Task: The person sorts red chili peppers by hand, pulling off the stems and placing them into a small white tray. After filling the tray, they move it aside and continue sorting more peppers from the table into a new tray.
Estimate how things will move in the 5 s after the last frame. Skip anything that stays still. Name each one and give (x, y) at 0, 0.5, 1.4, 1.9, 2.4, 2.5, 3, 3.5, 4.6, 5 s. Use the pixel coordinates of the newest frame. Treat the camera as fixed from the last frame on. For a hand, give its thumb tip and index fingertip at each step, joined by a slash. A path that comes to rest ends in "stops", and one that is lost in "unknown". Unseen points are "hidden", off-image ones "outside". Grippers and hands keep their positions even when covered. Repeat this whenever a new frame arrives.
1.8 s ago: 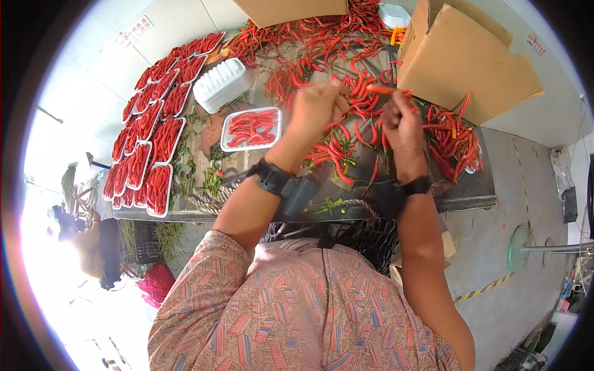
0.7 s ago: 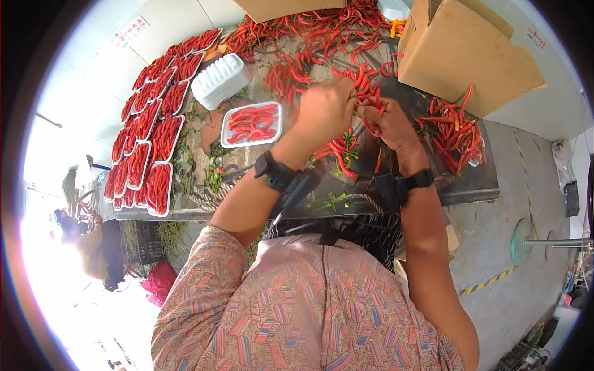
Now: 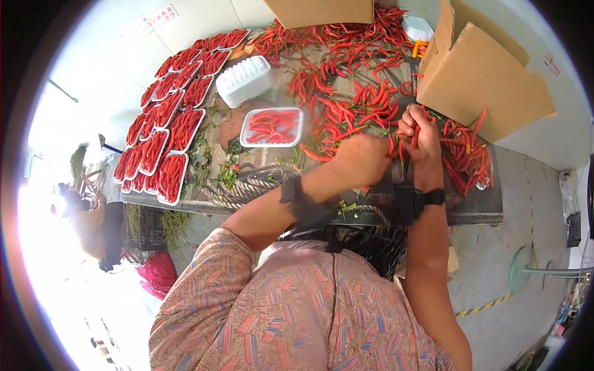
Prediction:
bunch of red chili peppers: (415, 133) (397, 117) (428, 126) (416, 128) (396, 121) (396, 120) (402, 122) (411, 126) (400, 125) (402, 129)
left hand: (386, 168)/(378, 157) (373, 130)/(377, 125) (367, 148)/(372, 145) (346, 145)/(353, 136) (373, 125)/(370, 128) (372, 124)/(368, 128) (372, 135)/(365, 141) (355, 149)/(356, 143) (368, 138)/(358, 148) (368, 140)/(360, 135)
right hand: (412, 107)/(411, 108) (388, 114)/(387, 116) (436, 105)/(428, 107) (410, 105)/(407, 110) (379, 120)/(374, 115) (379, 120)/(375, 115) (389, 113)/(385, 110) (413, 106)/(404, 106) (383, 113)/(381, 114) (397, 106)/(395, 111)

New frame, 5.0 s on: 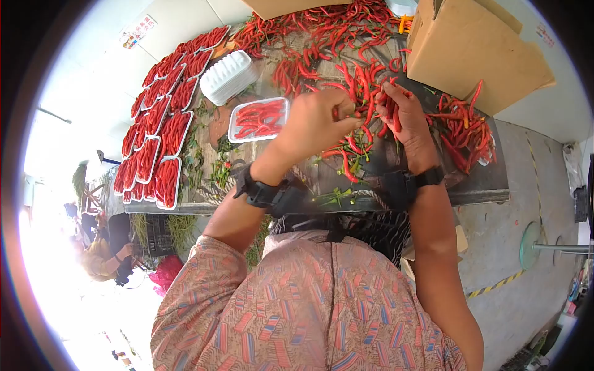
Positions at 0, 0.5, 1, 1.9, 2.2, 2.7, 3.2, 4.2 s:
bunch of red chili peppers: (392, 108) (387, 108) (387, 102) (400, 107) (399, 106) (383, 103) (388, 100) (411, 99)
left hand: (355, 123)/(345, 118) (326, 156)/(334, 139) (357, 108)/(353, 109) (331, 110)/(330, 100) (316, 135)/(317, 130) (355, 107)/(352, 110) (360, 115)/(348, 124) (359, 106)/(353, 104)
right hand: (384, 84)/(382, 88) (377, 89)/(376, 97) (369, 99)/(362, 91) (397, 79)/(391, 85) (399, 79)/(392, 86) (367, 99)/(362, 94) (371, 91)/(370, 89) (413, 78)/(409, 82)

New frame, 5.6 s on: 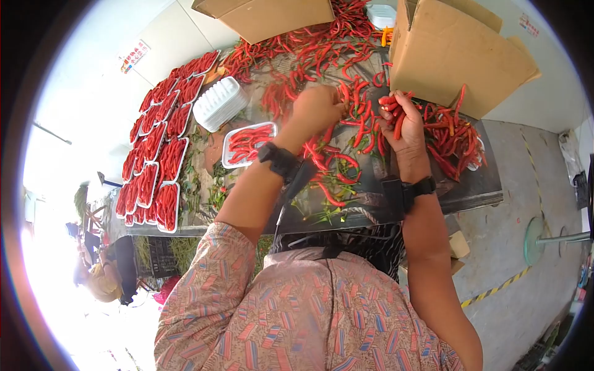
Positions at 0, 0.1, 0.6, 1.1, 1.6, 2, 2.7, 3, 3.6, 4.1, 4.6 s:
bunch of red chili peppers: (395, 111) (395, 112) (381, 119) (376, 117) (376, 117) (396, 110) (388, 114) (388, 113) (391, 111) (384, 117) (390, 113)
left hand: (343, 109)/(334, 107) (344, 112)/(335, 108) (345, 117)/(342, 116) (346, 122)/(336, 124) (343, 119)/(336, 130) (343, 138)/(351, 130) (343, 122)/(339, 114) (335, 116)/(327, 113) (336, 116)/(331, 111) (357, 104)/(346, 104) (355, 89)/(350, 85)
right hand: (398, 91)/(393, 95) (397, 92)/(392, 98) (373, 97)/(369, 103) (367, 100)/(363, 102) (368, 100)/(365, 102) (401, 93)/(395, 95) (390, 97)/(381, 99) (390, 96)/(382, 98) (396, 93)/(383, 96) (384, 95)/(379, 97) (393, 95)/(382, 96)

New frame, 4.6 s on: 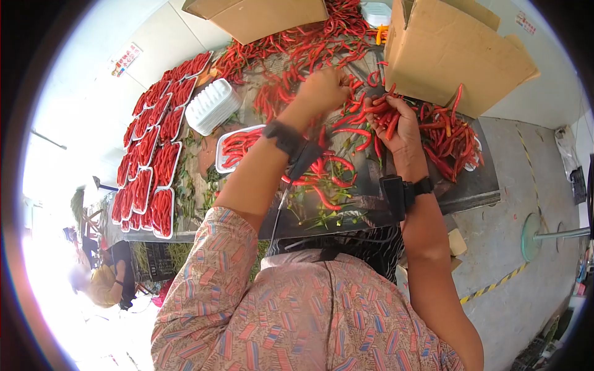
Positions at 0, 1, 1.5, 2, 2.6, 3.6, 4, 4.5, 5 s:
bunch of red chili peppers: (385, 114) (374, 124) (373, 121) (427, 121) (461, 113) outside hidden hidden hidden
left hand: (349, 90)/(344, 85) (354, 108)/(356, 109) (347, 126)/(345, 124) (325, 151)/(324, 149) (318, 147)/(320, 149) (321, 151)/(320, 146) stops
right hand: (388, 96)/(377, 96) (362, 106)/(361, 100) (363, 107)/(360, 102) (416, 105)/(414, 104) (457, 88)/(456, 90) outside outside (380, 103)/(385, 95) (341, 101)/(340, 98)

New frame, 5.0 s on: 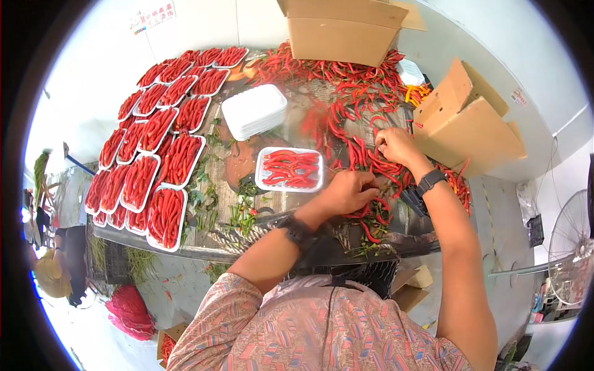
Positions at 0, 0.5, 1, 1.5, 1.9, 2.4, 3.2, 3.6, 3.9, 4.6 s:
small heap of red chili peppers: (320, 122) (320, 122) (320, 122) (320, 122) (321, 128) (358, 154) hidden hidden hidden hidden
right hand: (381, 147)/(379, 144) (423, 92)/(423, 89) (473, 188)/(475, 190) (369, 131)/(364, 121) (320, 119)/(305, 114) (361, 138)/(362, 133) (336, 96)/(331, 92) (342, 135)/(336, 135) (381, 153)/(372, 153) (395, 169)/(385, 163)

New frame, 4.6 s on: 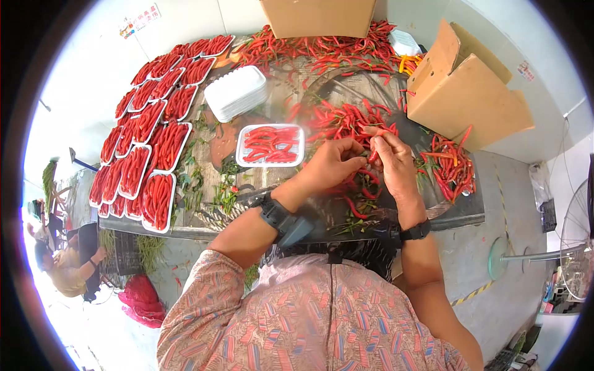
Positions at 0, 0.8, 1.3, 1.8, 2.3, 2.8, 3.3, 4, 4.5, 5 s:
single red chili pepper: (374, 154) (399, 144) (406, 137) (413, 136) (416, 133) (392, 133) (373, 137) (384, 148) (391, 145) (471, 149)
left hand: (364, 160)/(363, 158) (355, 165)/(358, 159) (311, 122)/(305, 112) (426, 114)/(419, 105) (375, 133)/(377, 130) (374, 124)/(371, 125) (354, 134)/(361, 133) (368, 152)/(370, 145) (363, 153)/(370, 144) (351, 143)/(356, 127)
right hand: (376, 136)/(366, 131) (407, 126)/(394, 127) (409, 130)/(405, 131) (415, 129)/(410, 130) (415, 130)/(411, 127) (385, 137)/(380, 136) (376, 144)/(376, 136) (375, 152)/(375, 151) (385, 150)/(386, 150) (468, 149)/(473, 158)

